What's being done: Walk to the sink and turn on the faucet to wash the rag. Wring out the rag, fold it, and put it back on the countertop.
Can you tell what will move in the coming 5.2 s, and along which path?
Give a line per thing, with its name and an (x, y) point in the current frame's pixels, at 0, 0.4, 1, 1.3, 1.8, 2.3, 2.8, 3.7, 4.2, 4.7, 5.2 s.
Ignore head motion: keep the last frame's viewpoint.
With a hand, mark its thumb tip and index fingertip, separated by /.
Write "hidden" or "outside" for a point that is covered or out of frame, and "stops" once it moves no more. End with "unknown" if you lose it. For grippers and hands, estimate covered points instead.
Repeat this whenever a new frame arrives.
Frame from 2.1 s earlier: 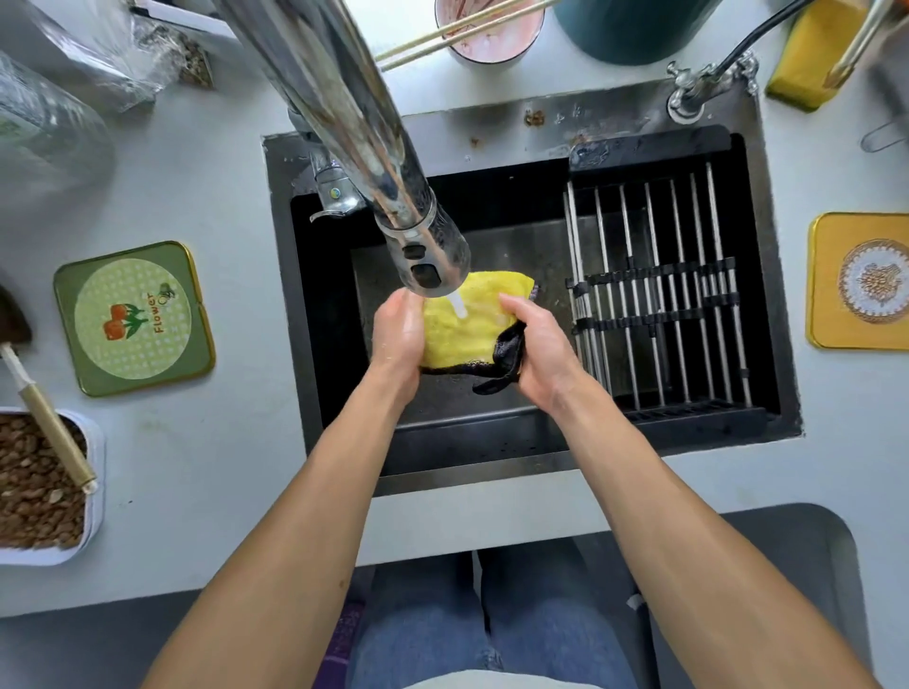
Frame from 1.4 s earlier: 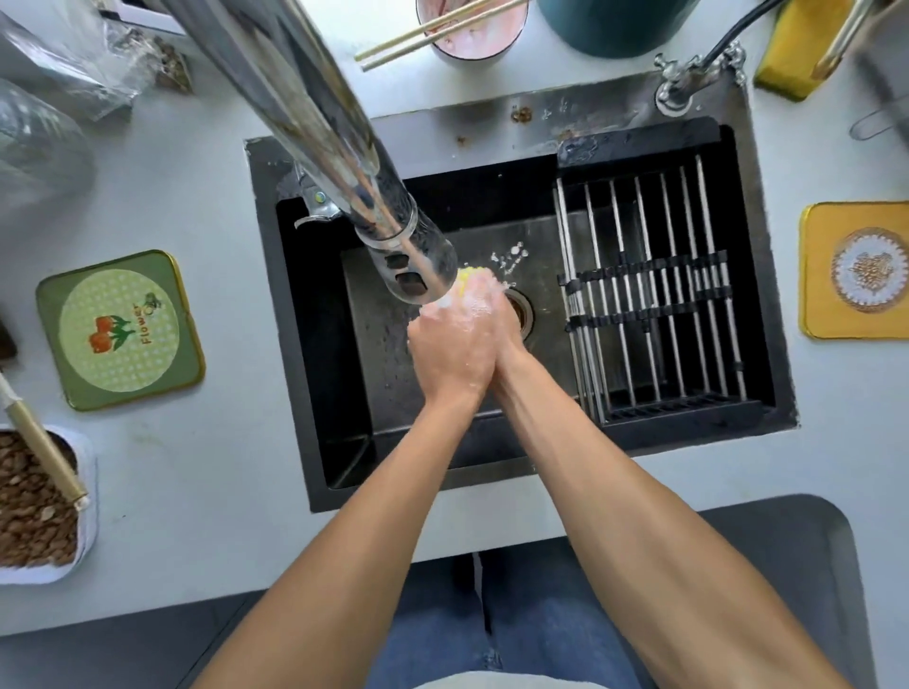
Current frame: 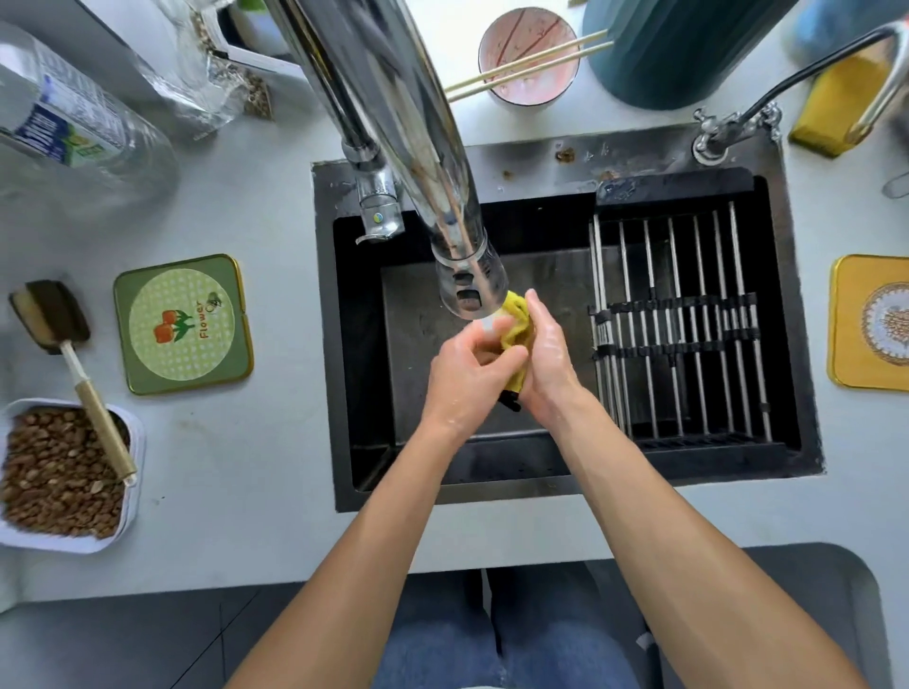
yellow rag with black trim: (514, 341) (498, 356) (507, 360) (509, 363) (482, 358) (476, 381) (475, 371) (472, 370) (482, 410) (482, 391) (485, 387)
left hand: (524, 353)/(522, 330) (378, 248)/(356, 230) (376, 229)/(371, 216) (368, 204)/(357, 190) (519, 363)/(516, 364) (513, 408)/(500, 406) (488, 419)/(458, 406) (499, 399)/(483, 402) (513, 455)/(492, 448) (464, 385)/(462, 374) (464, 392)/(463, 383)
right hand: (528, 294)/(484, 317) (521, 299)/(487, 322) (522, 313)/(497, 334) (526, 319)/(496, 338) (504, 303)/(457, 329) (494, 387)/(466, 338) (487, 378)/(492, 358) (527, 402)/(485, 351) (487, 393)/(474, 380) (482, 428)/(500, 418) (484, 404)/(502, 396)

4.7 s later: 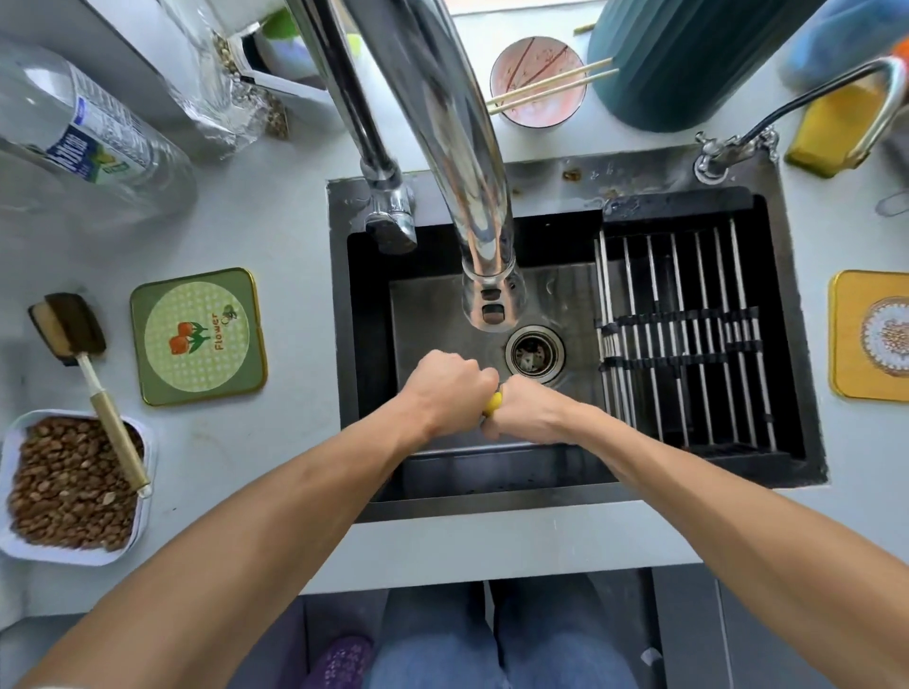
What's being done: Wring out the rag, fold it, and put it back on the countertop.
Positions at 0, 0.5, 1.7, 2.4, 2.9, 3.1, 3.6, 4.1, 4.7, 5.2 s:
yellow rag with black trim: (493, 402) (496, 398) (498, 408) (490, 397) (491, 389) (491, 386) (499, 390) (496, 404) (505, 425) (546, 454)
left hand: (475, 396)/(472, 386) (475, 403)/(473, 394) (520, 452)/(505, 446) (496, 433)/(475, 428) (475, 386)/(471, 373) (477, 383)/(470, 368) (480, 385)/(473, 375) (514, 439)/(478, 413) (492, 438)/(502, 433) (526, 456)/(535, 437)
right hand: (494, 439)/(511, 429) (495, 415)/(513, 407) (524, 423)/(506, 364) (517, 397)/(525, 392) (496, 421)/(514, 411) (491, 421)/(509, 412) (492, 423)/(513, 420) (522, 402)/(509, 401) (546, 407)/(510, 407) (554, 452)/(561, 442)

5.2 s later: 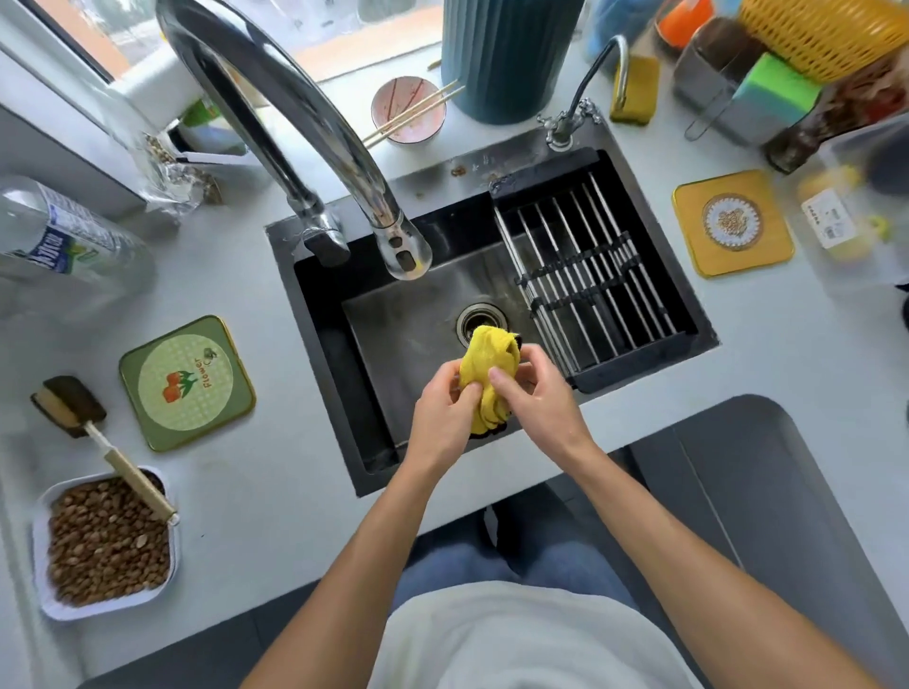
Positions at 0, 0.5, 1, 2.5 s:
yellow rag with black trim: (490, 372) (575, 393) (753, 414) (785, 348)
left hand: (477, 380)/(481, 365) (588, 378)/(569, 376) (740, 400)/(751, 400) (771, 323)/(754, 315)
right hand: (493, 365)/(497, 358) (583, 373)/(591, 367) (788, 388)/(755, 394) (835, 347)/(849, 333)

